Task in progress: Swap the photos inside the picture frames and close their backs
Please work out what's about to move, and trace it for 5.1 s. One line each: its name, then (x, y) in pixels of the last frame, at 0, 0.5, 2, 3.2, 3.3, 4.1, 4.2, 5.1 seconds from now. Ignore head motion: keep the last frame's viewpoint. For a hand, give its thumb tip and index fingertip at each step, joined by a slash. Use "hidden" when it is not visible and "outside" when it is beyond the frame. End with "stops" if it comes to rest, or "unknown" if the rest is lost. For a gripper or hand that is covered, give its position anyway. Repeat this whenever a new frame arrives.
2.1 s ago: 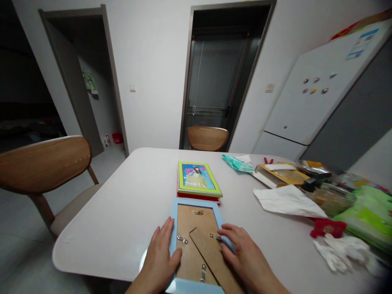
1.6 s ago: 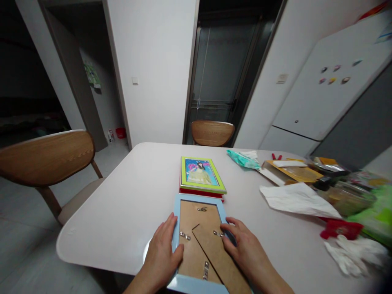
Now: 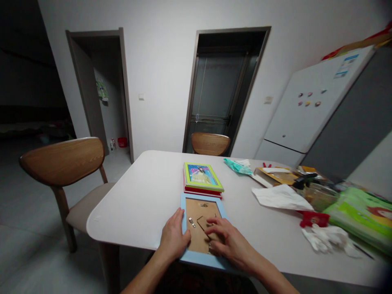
light blue picture frame: (204, 225) (205, 225) (208, 230) (215, 220) (214, 220) (218, 226) stops
brown backing board of the blue frame: (204, 225) (206, 224) (187, 214) (156, 220) stops
pink portrait photo with cream backing sheet: hidden hidden (209, 209) (211, 217) (210, 217) (195, 223) (194, 223) (203, 213)
left hand: (185, 231)/(183, 210) (185, 230)/(183, 210) (173, 208)/(175, 210) (235, 245)/(222, 209) (233, 241)/(230, 213) (177, 236)/(178, 224) (179, 240)/(180, 225) (197, 222)/(197, 209)
right hand: (210, 240)/(203, 233) (213, 251)/(205, 251) (207, 218)/(204, 210) (231, 213)/(232, 197) (228, 213)/(231, 197) (239, 225)/(239, 217) (239, 224)/(238, 217) (218, 211)/(216, 204)

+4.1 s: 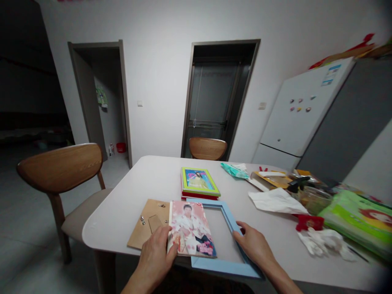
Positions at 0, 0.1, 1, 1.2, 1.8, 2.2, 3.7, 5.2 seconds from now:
light blue picture frame: (216, 231) (216, 231) (216, 234) (216, 234) (216, 234) (216, 234) (208, 230) (206, 229)
brown backing board of the blue frame: (152, 225) (152, 225) (152, 225) (152, 225) (152, 225) (152, 225) (208, 230) (206, 229)
pink portrait photo with cream backing sheet: (191, 228) (191, 228) (199, 217) (217, 225) (214, 229) (211, 232) hidden hidden
left hand: (174, 241)/(175, 229) (175, 245)/(177, 231) (193, 227)/(193, 213) (201, 240)/(196, 220) (208, 281)/(213, 251) (199, 280)/(206, 253) (203, 262)/(205, 244) (201, 273)/(200, 257)
right hand: (236, 229)/(236, 222) (235, 229)/(235, 222) (214, 216)/(213, 209) (231, 218)/(229, 207) (226, 218)/(222, 212) (221, 222)/(221, 214) (229, 255)/(220, 242) (214, 263)/(204, 254)

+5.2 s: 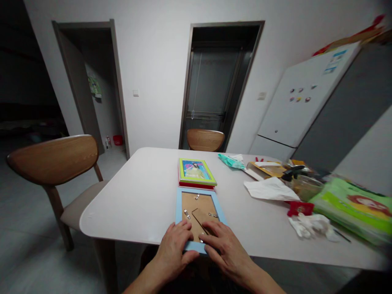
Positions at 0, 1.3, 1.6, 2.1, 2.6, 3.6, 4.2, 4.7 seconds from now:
light blue picture frame: (201, 216) (200, 216) (199, 217) (198, 220) (198, 220) (198, 223) (204, 215) (196, 227)
brown backing board of the blue frame: (201, 216) (200, 216) (198, 216) (197, 219) (197, 221) (198, 222) (204, 215) (196, 227)
left hand: (196, 256)/(195, 242) (194, 254)/(192, 241) (190, 256)/(188, 242) (187, 258)/(187, 242) (186, 262)/(186, 244) (201, 268)/(198, 241) (200, 260)/(201, 246) (200, 265)/(202, 250)
right hand: (208, 247)/(199, 240) (203, 252)/(196, 237) (190, 217)/(185, 215) (192, 207)/(188, 206) (194, 197)/(192, 198) (204, 194)/(203, 195) (209, 207)/(204, 207) (200, 200)/(198, 200)

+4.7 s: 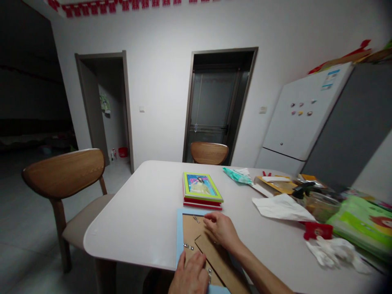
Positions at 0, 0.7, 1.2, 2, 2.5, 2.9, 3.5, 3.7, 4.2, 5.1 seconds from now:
light blue picture frame: (203, 249) (205, 249) (209, 241) (155, 219) (142, 214) (197, 228) (269, 239) (263, 231) (251, 226) (251, 226)
brown backing board of the blue frame: (203, 248) (204, 248) (209, 241) hidden hidden hidden hidden hidden hidden hidden
pink portrait photo with cream backing sheet: hidden hidden hidden (156, 217) (143, 213) (198, 229) (269, 238) (262, 232) (253, 226) (253, 226)
lime green picture frame: (202, 186) (202, 186) (202, 186) (202, 186) (202, 186) (202, 186) (202, 186) (202, 186) (201, 185) (170, 186)
yellow-dress photo with cream backing sheet: (201, 185) (201, 185) (201, 185) (201, 185) (201, 185) (201, 185) (201, 185) (201, 185) (200, 184) (170, 184)
stack of red picture frames: (202, 203) (202, 203) (202, 203) (202, 203) (202, 203) (202, 203) (202, 203) (202, 203) (205, 190) (165, 199)
left hand: outside/(211, 277) outside/(210, 271) outside/(206, 279) (133, 225)/(125, 214) (126, 230)/(121, 220) unknown
right hand: (206, 218)/(204, 218) (197, 214)/(199, 213) (226, 216)/(223, 216) (173, 216)/(177, 205) (161, 218)/(162, 207) (221, 236)/(222, 221) (303, 248)/(291, 236) (292, 242)/(283, 234) (218, 189)/(219, 189) (185, 192)/(188, 188)

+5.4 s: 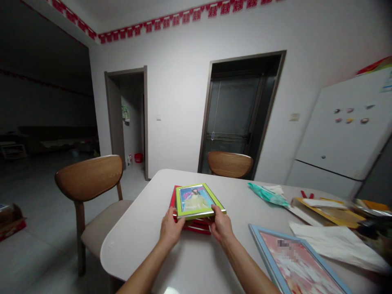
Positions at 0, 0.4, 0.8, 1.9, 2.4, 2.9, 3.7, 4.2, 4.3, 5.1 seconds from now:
lime green picture frame: (197, 201) (201, 238) (194, 273) (196, 271) (195, 268) (195, 264) (198, 262) (199, 264) (200, 264) (205, 276)
brown backing board of the green frame: hidden hidden (193, 270) (194, 271) (193, 268) (193, 262) (197, 264) (200, 265) (200, 266) (196, 254)
yellow-dress photo with cream backing sheet: (196, 200) hidden hidden hidden hidden hidden hidden hidden hidden outside
left hand: (184, 217)/(181, 208) (182, 219)/(187, 210) (171, 257)/(163, 231) (173, 266)/(170, 236) (173, 264)/(172, 236) (175, 260)/(175, 237) (175, 258)/(175, 235) (174, 255)/(178, 236) (175, 258)/(179, 238) (178, 239)/(180, 237)
right hand: (212, 201)/(210, 204) (224, 281)/(211, 252) unknown

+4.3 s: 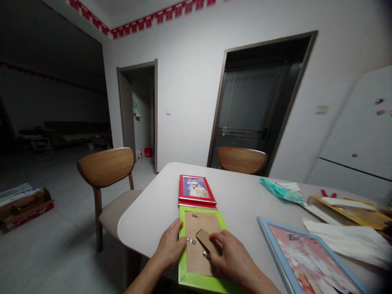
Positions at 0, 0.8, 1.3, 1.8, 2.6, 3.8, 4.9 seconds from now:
lime green picture frame: (205, 245) (209, 254) (207, 248) (217, 247) (225, 253) (224, 249) (224, 249)
brown backing board of the green frame: (205, 244) (202, 233) (155, 231) (150, 230) stops
yellow-dress photo with cream backing sheet: hidden (204, 271) (204, 271) (215, 244) (192, 243) (203, 222) (218, 244)
left hand: (182, 239)/(185, 222) (185, 222)/(187, 221) (142, 220)/(143, 220) (207, 268)/(205, 239) (170, 254)/(172, 233) (189, 229)/(189, 219) (211, 276)/(214, 268)
right hand: (213, 251)/(209, 242) (210, 240)/(205, 229) (226, 240)/(227, 227) (234, 236)/(232, 221) (247, 242)/(246, 232) (214, 230)/(206, 228) (226, 230)/(228, 233)

